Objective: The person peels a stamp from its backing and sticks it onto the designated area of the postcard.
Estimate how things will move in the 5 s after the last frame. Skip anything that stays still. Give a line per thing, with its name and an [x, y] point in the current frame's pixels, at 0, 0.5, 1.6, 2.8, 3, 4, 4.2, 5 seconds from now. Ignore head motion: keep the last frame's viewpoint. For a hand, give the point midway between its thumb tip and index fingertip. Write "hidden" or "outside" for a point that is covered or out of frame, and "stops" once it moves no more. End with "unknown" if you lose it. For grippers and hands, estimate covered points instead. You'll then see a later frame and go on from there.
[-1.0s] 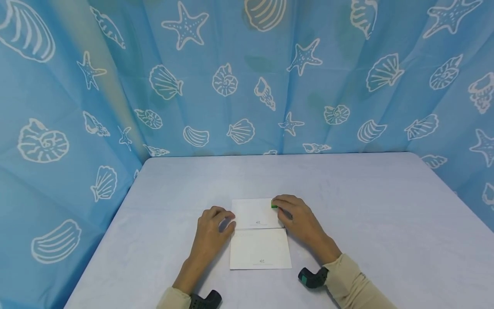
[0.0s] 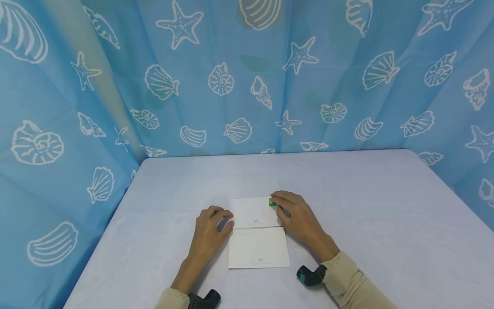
right hand: [276, 202] [275, 205] [279, 205] [292, 214] [295, 215] [297, 217] [297, 217] [301, 217]

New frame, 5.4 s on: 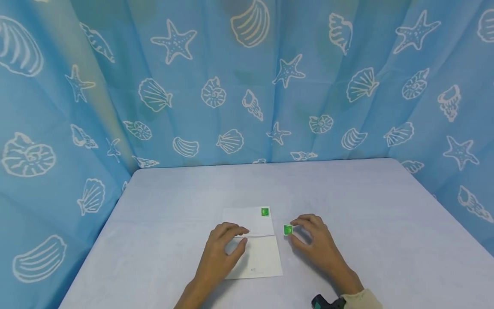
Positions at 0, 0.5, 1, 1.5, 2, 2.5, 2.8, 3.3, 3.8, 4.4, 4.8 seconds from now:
green postage stamp: [288, 230] [284, 235] [277, 243] [272, 249] [267, 249] [268, 250] [270, 251] [269, 254] stops
left hand: [251, 233] [257, 238] [264, 244] [270, 247] [267, 248] [267, 246] [268, 248] [268, 249] stops
right hand: [293, 228] [289, 233] [281, 241] [277, 245] [282, 240] [277, 250] [278, 252] [278, 253] [277, 251] [275, 254] [274, 257]

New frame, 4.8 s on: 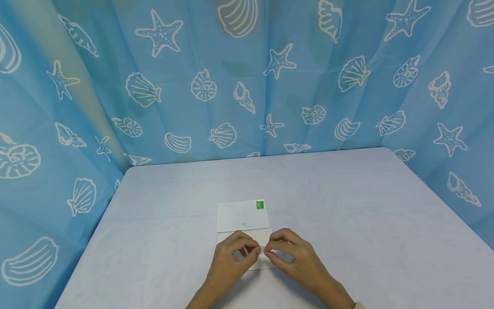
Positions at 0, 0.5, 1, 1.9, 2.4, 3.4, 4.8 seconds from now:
right hand: [269, 249] [270, 248] [284, 236] [292, 230] [278, 237] [271, 246] [264, 248]

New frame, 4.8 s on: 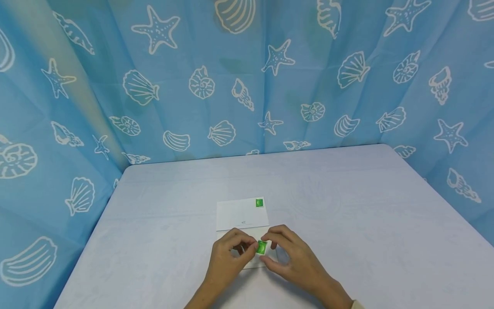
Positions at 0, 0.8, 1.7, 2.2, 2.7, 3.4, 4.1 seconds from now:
left hand: [261, 241] [261, 241] [261, 237] [257, 236] [253, 236] [246, 234] [237, 239]

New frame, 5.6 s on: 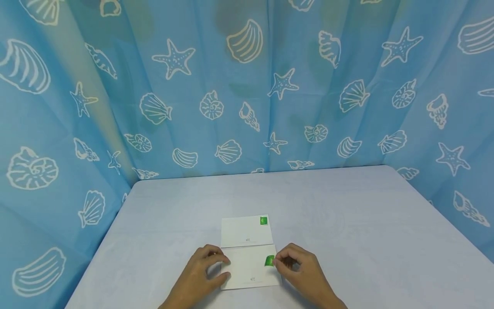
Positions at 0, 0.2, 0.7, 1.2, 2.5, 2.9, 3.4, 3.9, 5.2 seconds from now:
green postage stamp: [270, 260] [270, 260] [274, 252] [274, 249] [271, 251] stops
right hand: [276, 257] [276, 257] [281, 249] [280, 246] [278, 249] [279, 250] [279, 250] [279, 243] [273, 250]

